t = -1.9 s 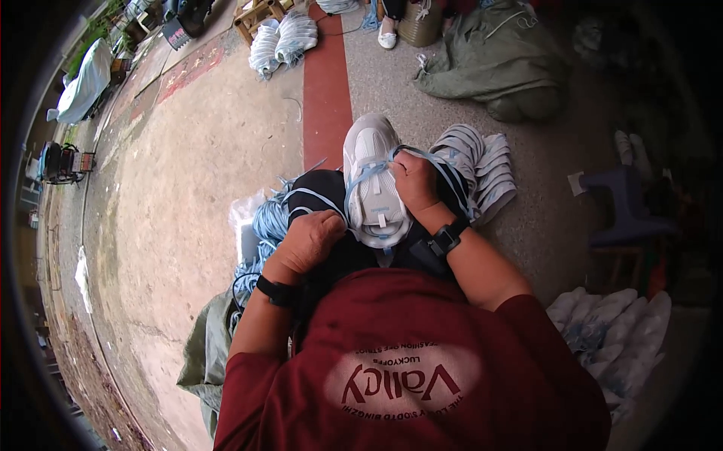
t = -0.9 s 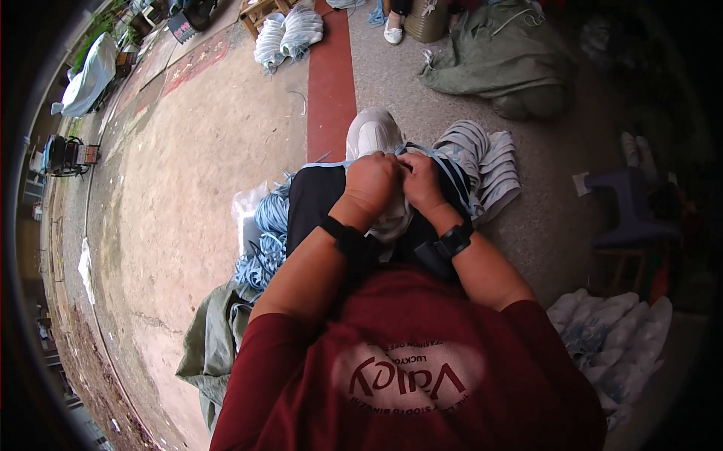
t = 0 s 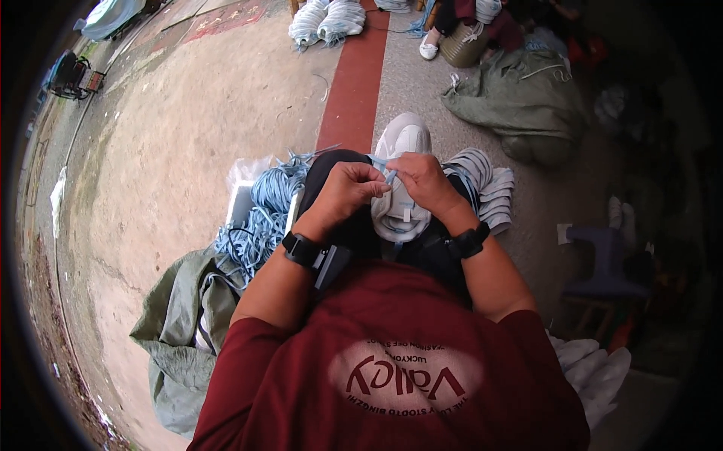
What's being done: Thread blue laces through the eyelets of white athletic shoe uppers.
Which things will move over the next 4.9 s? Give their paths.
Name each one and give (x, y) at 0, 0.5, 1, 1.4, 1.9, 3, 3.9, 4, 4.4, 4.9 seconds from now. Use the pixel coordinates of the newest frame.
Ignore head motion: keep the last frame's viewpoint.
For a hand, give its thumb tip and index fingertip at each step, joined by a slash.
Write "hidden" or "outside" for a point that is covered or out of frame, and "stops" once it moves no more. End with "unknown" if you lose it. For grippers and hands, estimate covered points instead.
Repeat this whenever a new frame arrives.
white athletic shoe upper: (401, 180) (399, 181) (394, 182) (387, 184) (380, 180) (393, 183) (391, 182) (391, 182) (400, 180) (402, 181)
light blue shoelace: (387, 169) (396, 163) (395, 159) (393, 164) (388, 161) (414, 166) (394, 170) (396, 169) (409, 167) (409, 168)
left hand: (388, 187)/(384, 189) (390, 159)/(388, 162) (387, 159)/(385, 164) (381, 167)/(374, 169) (380, 167)/(371, 168) (394, 166)/(391, 165) (201, 232)/(198, 229) (238, 206)/(237, 201) (385, 172)/(387, 154) (400, 155)/(392, 167)
right hand: (398, 170)/(392, 168) (402, 176)/(403, 171) (397, 177)/(399, 168) (393, 180)/(396, 173) (390, 170)/(391, 171) (468, 173)/(463, 184) (541, 309)/(543, 303) (521, 269)/(522, 267) (431, 177)/(434, 168) (431, 170)/(430, 176)

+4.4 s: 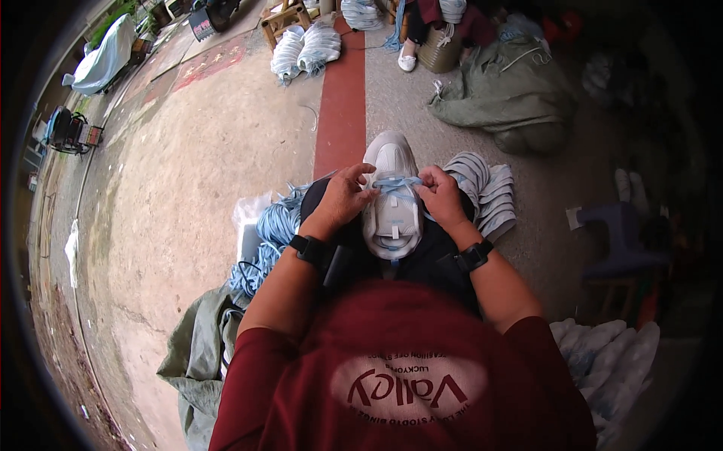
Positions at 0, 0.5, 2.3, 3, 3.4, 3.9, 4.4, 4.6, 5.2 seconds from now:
left hand: (371, 193)/(371, 176) (383, 174)/(378, 187) (370, 189)/(362, 182) (303, 181)/(299, 178) (313, 224)/(309, 221) (293, 222)/(291, 223) (192, 290)/(191, 289) (177, 319)/(177, 319) (278, 240)/(280, 247)
right hand: (418, 189)/(419, 180) (415, 183)/(415, 189) (410, 203)/(425, 176) (467, 202)/(471, 207) (470, 205)/(474, 209) (474, 205)/(476, 205) (579, 256)/(578, 257) (592, 292)/(592, 290) (481, 249)/(485, 252)

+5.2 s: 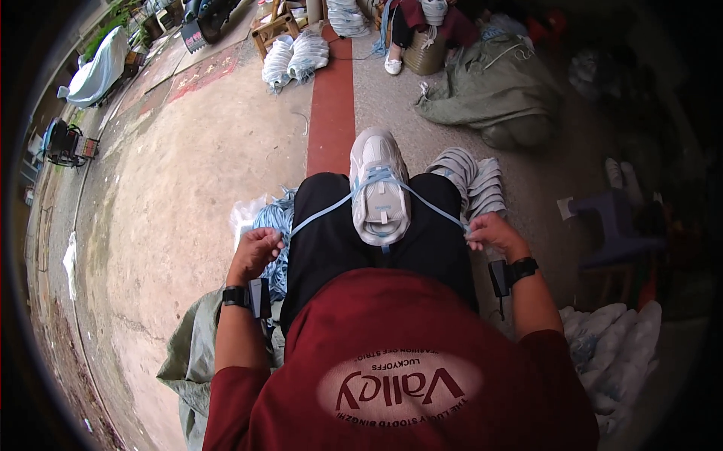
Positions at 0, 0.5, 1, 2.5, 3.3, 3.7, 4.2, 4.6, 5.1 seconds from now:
light blue shoelace: (378, 176) (377, 177) (378, 177) (369, 175) (369, 174) (367, 176) (378, 176) (388, 175) (396, 178)
left hand: (274, 235)/(276, 242) (351, 185)/(349, 189) (360, 188)/(359, 191) (357, 178)/(356, 178) (367, 189)/(359, 190) (362, 189)/(358, 193) (359, 192)/(354, 193) (371, 181)/(375, 173) (376, 180)/(376, 179)
right hand: (472, 237)/(476, 239) (400, 179)/(407, 181) (396, 179)/(400, 182) (381, 179)/(381, 172) (376, 188)/(377, 186) (371, 191)/(375, 188) (416, 171)/(416, 174) (431, 170)/(425, 173) (432, 159)/(428, 165)

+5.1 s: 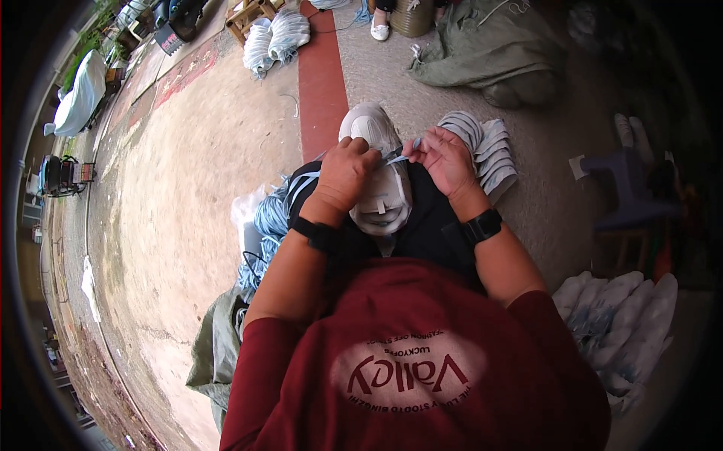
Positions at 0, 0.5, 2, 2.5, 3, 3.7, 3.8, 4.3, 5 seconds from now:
light blue shoelace: (391, 159) (372, 163) (375, 162) (376, 163) (372, 169) (374, 163) (379, 162) (372, 163) (372, 162)
left hand: (370, 163)/(370, 161) (311, 184)/(309, 186) (339, 157)/(342, 169) (285, 177)/(282, 183) (265, 204)/(260, 206) (211, 290)/(211, 289) (208, 296)/(208, 296) (281, 230)/(280, 236) (348, 178)/(344, 182)
right hand: (429, 134)/(426, 142) (474, 130)/(477, 144) (402, 151)/(408, 164) (483, 140)/(489, 138) (496, 171)/(496, 165) (582, 214)/(581, 214) (591, 225)/(589, 225) (485, 210)/(491, 211) (392, 164)/(401, 166)

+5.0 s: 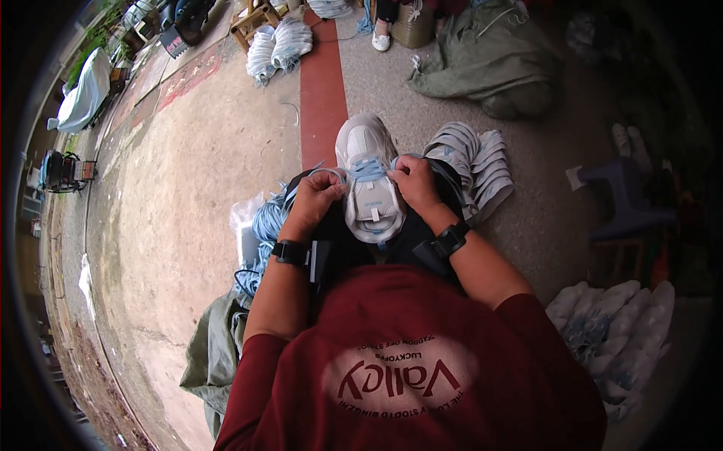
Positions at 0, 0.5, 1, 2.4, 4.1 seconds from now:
left hand: (345, 186)/(341, 190) (379, 187)/(378, 183) (344, 196)/(338, 198) (353, 179)/(347, 181) (381, 198)/(381, 189)
right hand: (388, 173)/(397, 175) (391, 182)/(393, 181) (388, 180)/(393, 177) (368, 182)/(363, 179) (399, 182)/(402, 181)

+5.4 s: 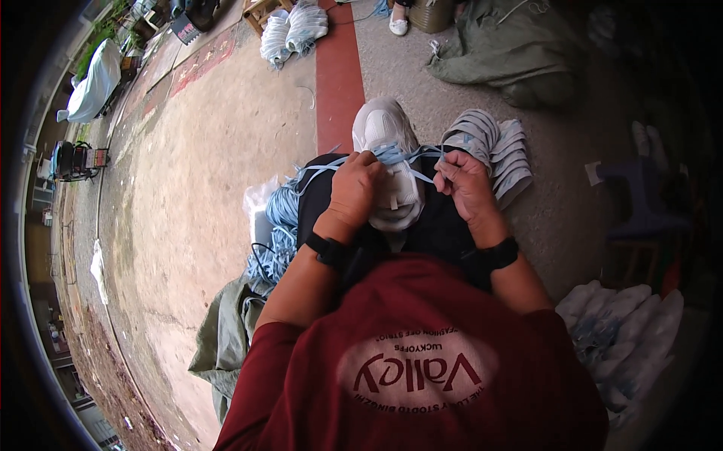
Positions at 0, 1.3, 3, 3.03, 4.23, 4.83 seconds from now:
left hand: (378, 175)/(380, 172) (429, 243)/(427, 234) (376, 168)/(376, 156) (377, 167)/(378, 154) (313, 170)/(314, 171) (338, 176)/(326, 167)
right hand: (442, 162)/(439, 166) (409, 169)/(412, 171) (404, 172)/(400, 166) (404, 172)/(401, 166) (485, 148)/(487, 164) (444, 155)/(447, 166)

